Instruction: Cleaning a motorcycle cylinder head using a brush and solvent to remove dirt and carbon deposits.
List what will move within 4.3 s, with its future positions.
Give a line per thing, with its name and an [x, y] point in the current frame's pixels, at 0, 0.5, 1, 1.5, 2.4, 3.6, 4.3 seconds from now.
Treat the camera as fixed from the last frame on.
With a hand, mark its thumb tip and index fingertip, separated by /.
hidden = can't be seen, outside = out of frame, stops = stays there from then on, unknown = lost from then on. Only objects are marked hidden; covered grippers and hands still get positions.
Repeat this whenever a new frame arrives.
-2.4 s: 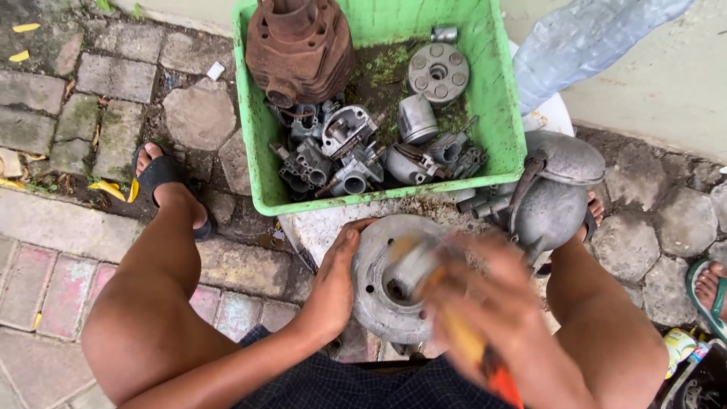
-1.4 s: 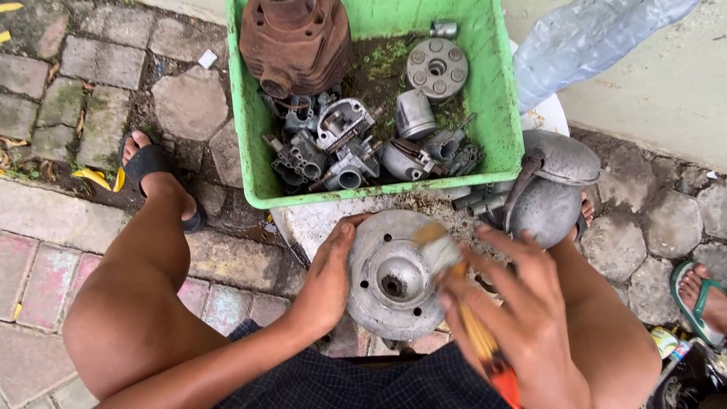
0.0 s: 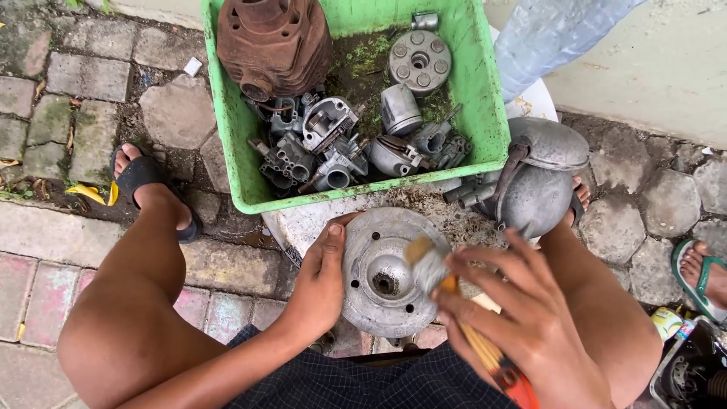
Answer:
paintbrush with orange-tipped wooden handle: [468, 320] [507, 343] [507, 378] [505, 282] [448, 309] [429, 313] [429, 313]
crumpled clear plastic bottle with blue neck: [557, 34] [557, 34] [557, 34] [557, 34] [557, 34] [557, 34] outside
left hand: [338, 231]/[345, 222] [337, 230]/[333, 220] [334, 230]/[340, 216] [326, 233]/[336, 221] [333, 214]/[353, 209] [335, 216]/[354, 215] [338, 214]/[344, 206]
right hand: [437, 313]/[436, 302] [466, 333]/[464, 323] [461, 384]/[454, 366] [523, 275]/[490, 264] [439, 314]/[439, 295] [571, 211]/[591, 198] outside

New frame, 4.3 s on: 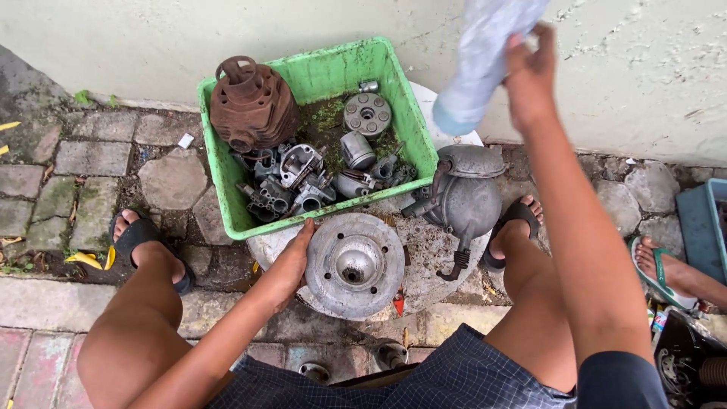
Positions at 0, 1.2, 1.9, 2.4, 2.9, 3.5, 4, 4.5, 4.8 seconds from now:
crumpled clear plastic bottle with blue neck: [491, 51] [473, 219] [438, 275] [450, 270] [469, 255] [445, 299] [395, 325] [422, 312] [457, 294]
left hand: [309, 219]/[318, 223] [299, 228]/[310, 226] [299, 229]/[311, 223] [303, 233]/[307, 222] [304, 224]/[312, 221] [302, 226]/[314, 224] [300, 231]/[310, 221] [304, 229]/[316, 223] [305, 227]/[317, 225]
right hand: [507, 31]/[518, 26] [491, 247]/[464, 225] [515, 243]/[479, 225] [524, 253]/[485, 238] [501, 291]/[461, 274] [478, 284]/[465, 283] [452, 283]/[422, 272] [456, 289]/[447, 271] [482, 260]/[465, 239]

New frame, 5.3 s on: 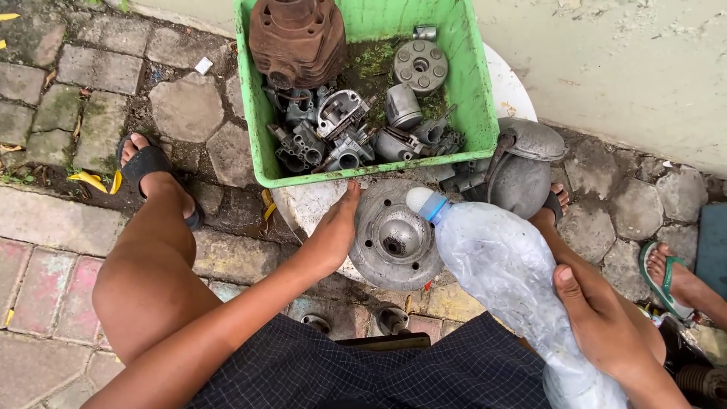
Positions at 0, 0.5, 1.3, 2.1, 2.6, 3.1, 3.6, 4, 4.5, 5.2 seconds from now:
paintbrush with orange-tipped wooden handle: [427, 285] [427, 285] [427, 285] [427, 285] [427, 285] [427, 285] [427, 285] [428, 281] [578, 253] [449, 241]
crumpled clear plastic bottle with blue neck: [525, 298] [521, 337] [532, 343] [517, 322] [580, 160] [636, 17] [555, 22] [525, 46] stops
left hand: [355, 194]/[355, 182] [353, 191]/[355, 181] [349, 190]/[353, 179] [345, 181]/[356, 182] [344, 177]/[357, 185] [347, 170]/[348, 180] [352, 181]/[349, 178] [352, 181]/[348, 180] [351, 181]/[350, 175] [357, 180]/[384, 206]
right hand: [556, 268]/[540, 217] [565, 318]/[533, 312] [579, 313]/[551, 239] [570, 294]/[554, 296] unknown

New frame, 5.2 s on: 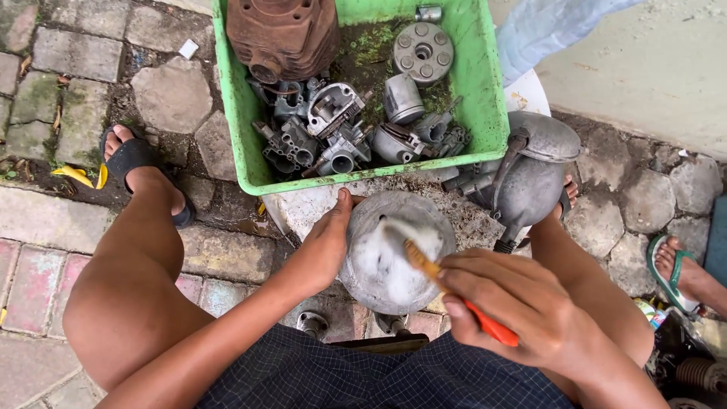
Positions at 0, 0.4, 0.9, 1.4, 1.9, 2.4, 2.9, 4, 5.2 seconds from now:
paintbrush with orange-tipped wooden handle: [452, 286] [464, 264] [436, 253] [438, 242] [439, 247] [472, 242] [500, 298] [463, 280] [473, 285]
left hand: [349, 196]/[381, 217] [350, 194]/[355, 195] [347, 201]/[353, 198] [349, 204]/[360, 199] [346, 206]/[355, 200] [350, 203]/[356, 202] [353, 204]/[362, 194] stops
right hand: [442, 304]/[443, 282] [465, 290]/[465, 275] [426, 259]/[426, 252] [432, 250]/[424, 251] [435, 253]/[431, 257] [465, 250]/[460, 249] [482, 304]/[484, 308] [449, 274]/[442, 289] [449, 291]/[444, 288]

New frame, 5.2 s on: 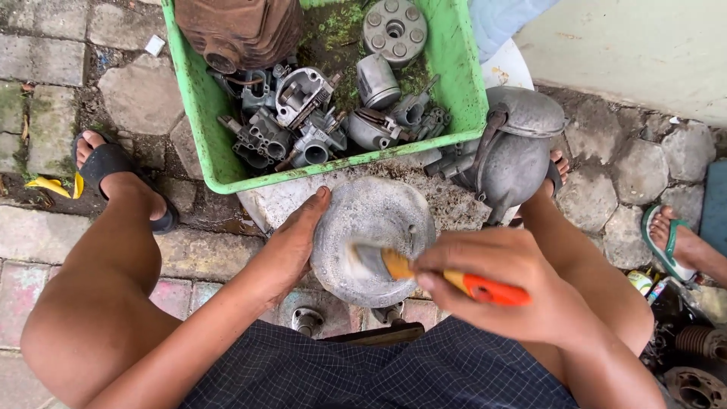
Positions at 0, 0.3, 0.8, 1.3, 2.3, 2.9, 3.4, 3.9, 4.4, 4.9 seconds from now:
paintbrush with orange-tipped wooden handle: [437, 274] [437, 276] [473, 281] [434, 232] [456, 255] [430, 296] [454, 243] [428, 233] [416, 281] [430, 277]
left hand: [319, 198]/[330, 187] [322, 199]/[331, 189] [320, 201]/[330, 190] [323, 197]/[323, 197] [316, 201]/[328, 186] [321, 198]/[332, 196] [317, 201]/[327, 189] [320, 195]/[348, 195] [310, 198]/[333, 188] [315, 199]/[332, 190]
right hand: [417, 281]/[412, 278] [418, 290]/[416, 286] [454, 291]/[454, 302] [421, 243]/[408, 233] [437, 268]/[434, 269] [404, 314]/[404, 296] [429, 241]/[429, 235] [408, 231]/[425, 246] [391, 289]/[406, 293] [394, 270]/[375, 257]

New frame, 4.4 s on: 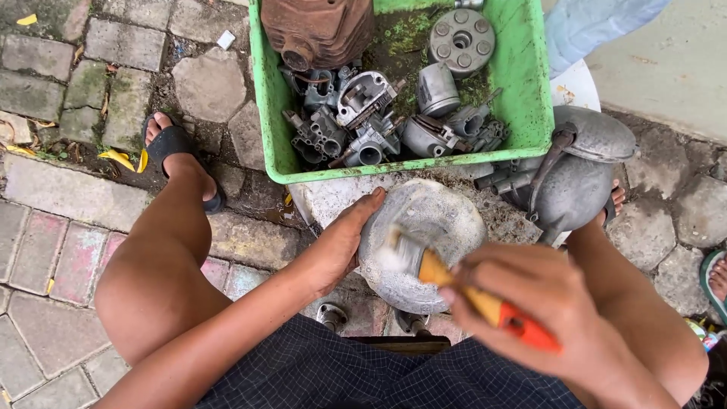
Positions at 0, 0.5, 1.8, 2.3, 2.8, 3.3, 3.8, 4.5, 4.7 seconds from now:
paintbrush with orange-tipped wooden handle: [471, 293] [492, 292] [466, 305] [485, 321] [482, 308] [458, 330] [441, 334] [411, 336] [420, 339]
left hand: [368, 198]/[385, 191] [373, 199]/[383, 192] [372, 200]/[376, 193] [381, 196]/[402, 201] [382, 194]/[387, 199] [383, 195]/[372, 201] [385, 190]/[373, 199] [377, 193]/[402, 225] [380, 191]/[376, 205]
right hand: [445, 298]/[458, 304] [453, 279]/[435, 264] [436, 321]/[430, 313] [451, 342]/[444, 333] [452, 301]/[454, 294] [429, 320]/[440, 297] [429, 319]/[424, 301] [403, 348]/[399, 328] [402, 327]/[410, 320]

